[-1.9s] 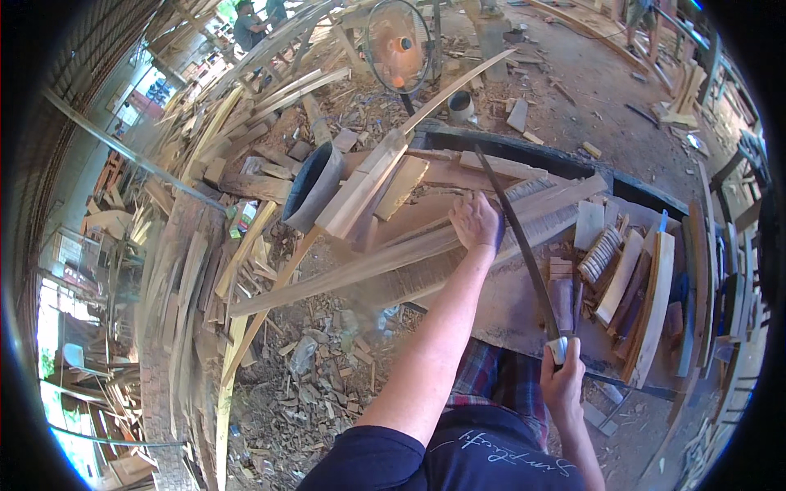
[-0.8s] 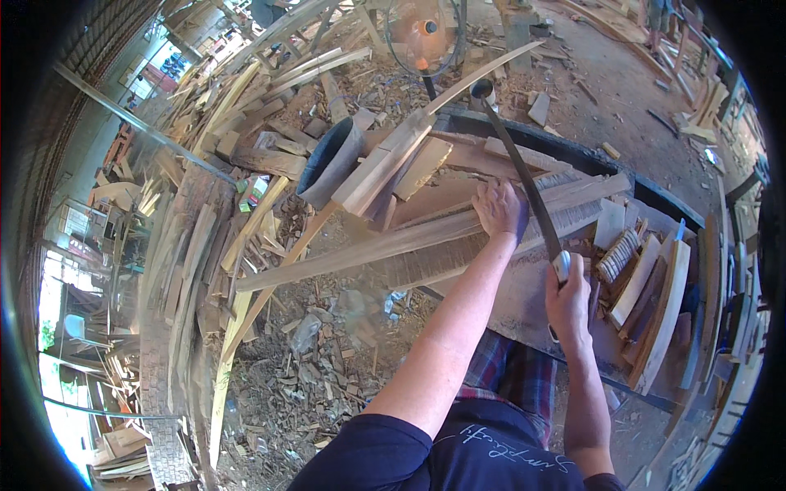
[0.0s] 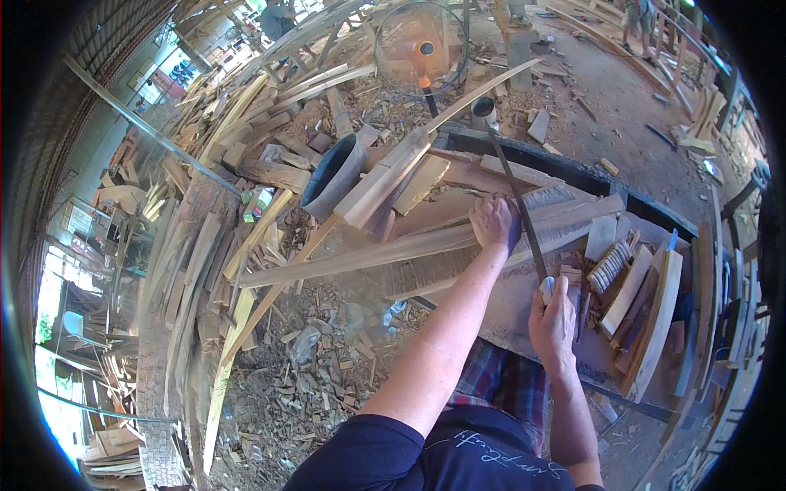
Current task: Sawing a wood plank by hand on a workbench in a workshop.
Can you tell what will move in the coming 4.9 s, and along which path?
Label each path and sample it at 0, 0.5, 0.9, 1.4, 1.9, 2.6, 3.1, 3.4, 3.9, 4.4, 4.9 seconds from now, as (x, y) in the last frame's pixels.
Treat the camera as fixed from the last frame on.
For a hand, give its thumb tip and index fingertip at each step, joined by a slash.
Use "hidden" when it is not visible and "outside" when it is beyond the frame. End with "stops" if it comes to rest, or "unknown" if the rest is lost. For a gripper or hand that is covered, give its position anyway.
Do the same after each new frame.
hand saw: (526, 218) (532, 230) (533, 238) (529, 227) (526, 222) (535, 263) (533, 254) (530, 238) (535, 248) (529, 250) (530, 238)
left hand: (500, 204)/(500, 206) (505, 202)/(502, 205) (502, 204)/(502, 208) (503, 203)/(500, 207) (501, 201)/(495, 207) (494, 197)/(494, 204) (497, 198)/(495, 203) (497, 194)/(491, 200) (488, 193)/(486, 201) stops
right hand: (541, 295)/(554, 290) (546, 298)/(562, 289) (542, 309)/(555, 301) (537, 307)/(555, 300) (537, 304)/(550, 300) (539, 338)/(553, 339) (535, 338)/(549, 335) (537, 320)/(550, 319) (541, 319)/(555, 317) (534, 329)/(547, 327) (537, 312)/(550, 307)

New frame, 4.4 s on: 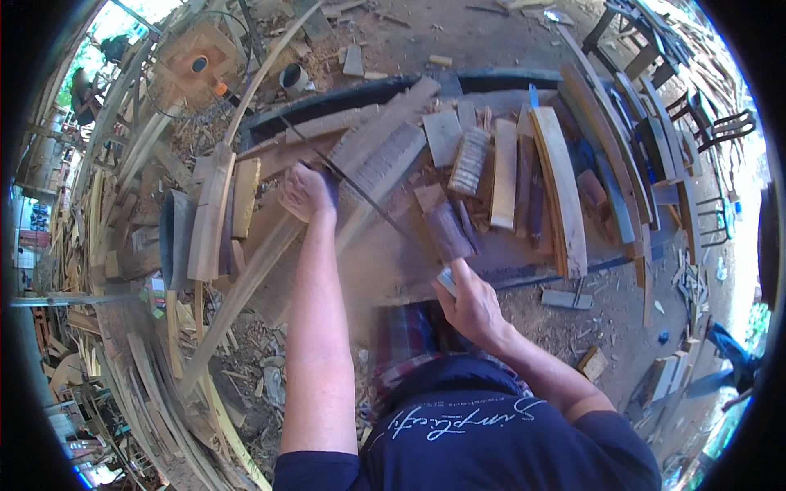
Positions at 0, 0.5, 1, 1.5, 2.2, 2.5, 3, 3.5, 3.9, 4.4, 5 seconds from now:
hand saw: (368, 199) (357, 189) (343, 177) (331, 165) (371, 203) (331, 166) (475, 210) (484, 214) (480, 208) (383, 203) (338, 189)
left hand: (301, 165)/(306, 174) (306, 167)/(308, 175) (306, 165)/(309, 172) (307, 163)/(308, 171) (304, 164)/(307, 172) (306, 164)/(311, 174) (316, 155)/(312, 166) (337, 183)/(321, 171) (330, 182)/(324, 171) (315, 163)/(309, 166) (305, 170)/(307, 172)
right hand: (423, 269)/(436, 260) (411, 256)/(422, 243) (400, 245)/(410, 226) (388, 235)/(401, 222) (419, 266)/(433, 252) (375, 220)/(387, 203) (516, 324)/(530, 324) (516, 311)/(531, 312) (522, 308)/(536, 309) (452, 286)/(471, 281) (397, 244)/(412, 227)

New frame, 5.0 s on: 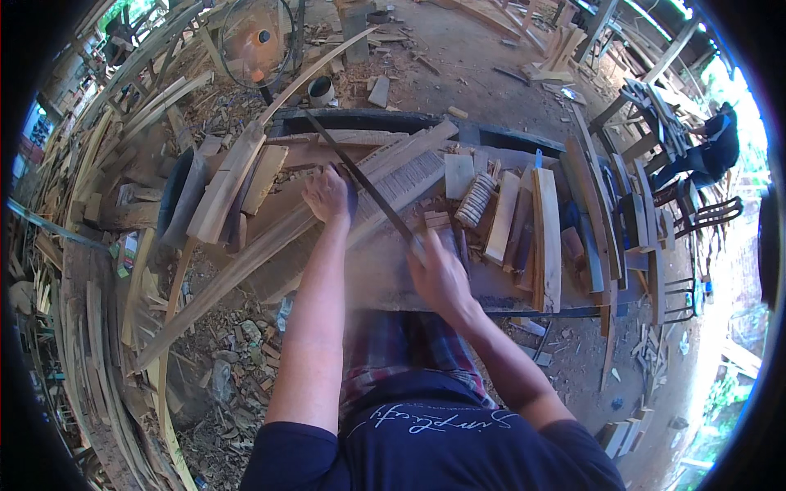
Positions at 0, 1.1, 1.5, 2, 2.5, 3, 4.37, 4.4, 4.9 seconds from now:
hand saw: (371, 189) (363, 178) (373, 200) (352, 181) (350, 186) (357, 198) (376, 213) (383, 222) (388, 236)
long wooden plank: (296, 222) (300, 231) (294, 248) (291, 241) (293, 234) (292, 232) (293, 238) stops
left hand: (332, 170)/(331, 173) (340, 180)/(339, 179) (326, 187)/(323, 197) (330, 183)/(328, 201) (337, 182)/(333, 200) stops
right hand: (408, 249)/(424, 237) (411, 253)/(426, 248) (436, 273)/(450, 267) (412, 258)/(423, 251) (406, 279)/(412, 263) (412, 288)/(420, 270) (424, 275)/(432, 263) (433, 283)/(440, 270) (440, 301)/(447, 296)

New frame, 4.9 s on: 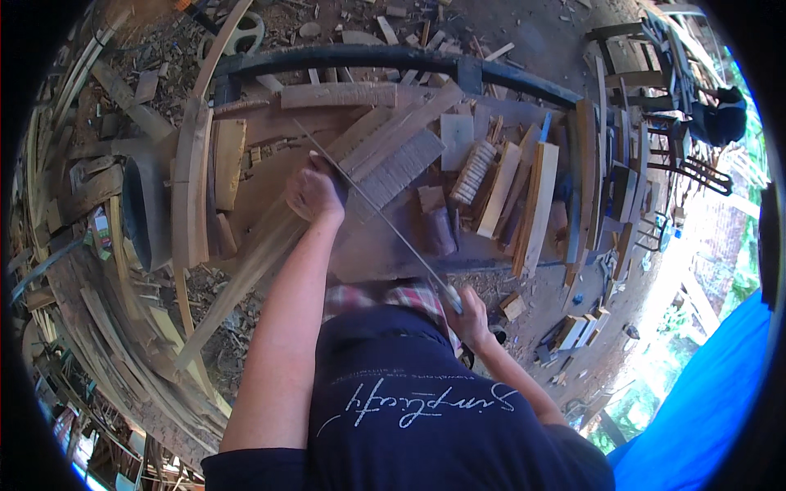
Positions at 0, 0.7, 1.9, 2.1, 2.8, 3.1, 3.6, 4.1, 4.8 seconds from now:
hand saw: (381, 214) (334, 170) (359, 192) (339, 174) (365, 196) (365, 201) (335, 162) (356, 185) (351, 179)
left hand: (312, 155)/(318, 169) (312, 154)/(316, 168) (308, 155)/(313, 169) (312, 151)/(316, 166) (306, 161)/(306, 180) (316, 156)/(318, 174) (316, 147)/(317, 162) stops
right hand: (435, 283)/(441, 280) (406, 260)/(413, 250) (420, 274)/(427, 264) (406, 259)/(413, 249) (426, 277)/(438, 274) (412, 265)/(422, 262) (400, 241)/(409, 232) (412, 259)/(423, 252) (411, 259)/(421, 252)

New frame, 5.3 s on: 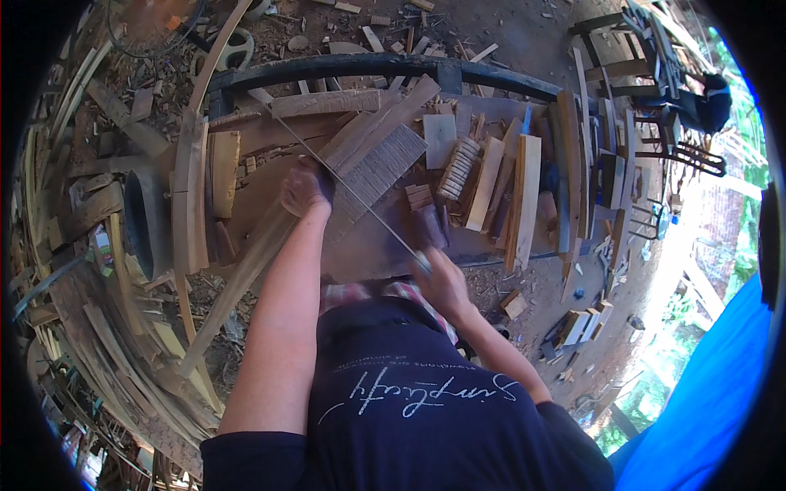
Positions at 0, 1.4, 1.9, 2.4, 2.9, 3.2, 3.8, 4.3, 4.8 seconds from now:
hand saw: (354, 194) (367, 206) (364, 203) (370, 214) (365, 207) (344, 185) (362, 204) (359, 200) (337, 178)
left hand: (302, 155)/(308, 171) (300, 152)/(302, 167) (293, 158)/(296, 173) (282, 161)/(278, 171) (294, 165)/(298, 177) (301, 155)/(302, 169) (304, 160)/(304, 183) (301, 160)/(301, 183) (303, 158)/(310, 176)
right hand: (411, 265)/(421, 257) (416, 271)/(430, 262) (422, 270)/(430, 267) (422, 275)/(432, 271) (419, 272)/(428, 270) (398, 255)/(410, 254) (407, 269)/(420, 269) (405, 265)/(416, 264) (388, 248)/(404, 247)

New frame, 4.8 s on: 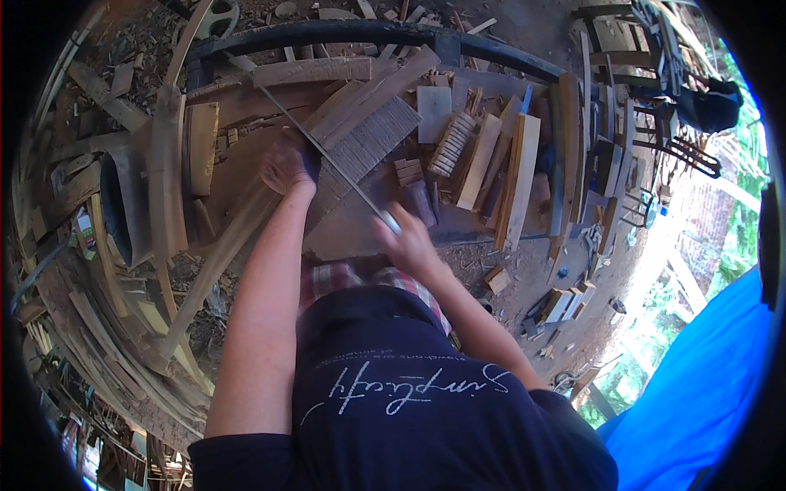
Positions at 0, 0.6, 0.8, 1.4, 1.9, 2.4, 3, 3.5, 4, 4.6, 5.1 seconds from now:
hand saw: (322, 151) (311, 138) (353, 185) (328, 157) (312, 140) (310, 143) (342, 184) (346, 181) (334, 166) (317, 154) (316, 152)
left hand: (286, 128)/(293, 147) (296, 122)/(288, 139) (290, 137)/(295, 160) (290, 133)/(295, 150) (289, 128)/(291, 141) (288, 125)/(283, 146) (275, 129)/(275, 150) (277, 134)/(285, 158) (278, 134)/(274, 145) (276, 137)/(279, 154) (267, 153)/(271, 163)
right hand: (376, 227)/(392, 226) (364, 219)/(381, 215) (401, 248)/(409, 247) (378, 225)/(391, 229) (367, 226)/(382, 211) (373, 236)/(381, 223) (401, 256)/(409, 247) (400, 246)/(409, 239) (388, 238)/(399, 229) (389, 242)/(396, 230) (385, 234)/(393, 220)

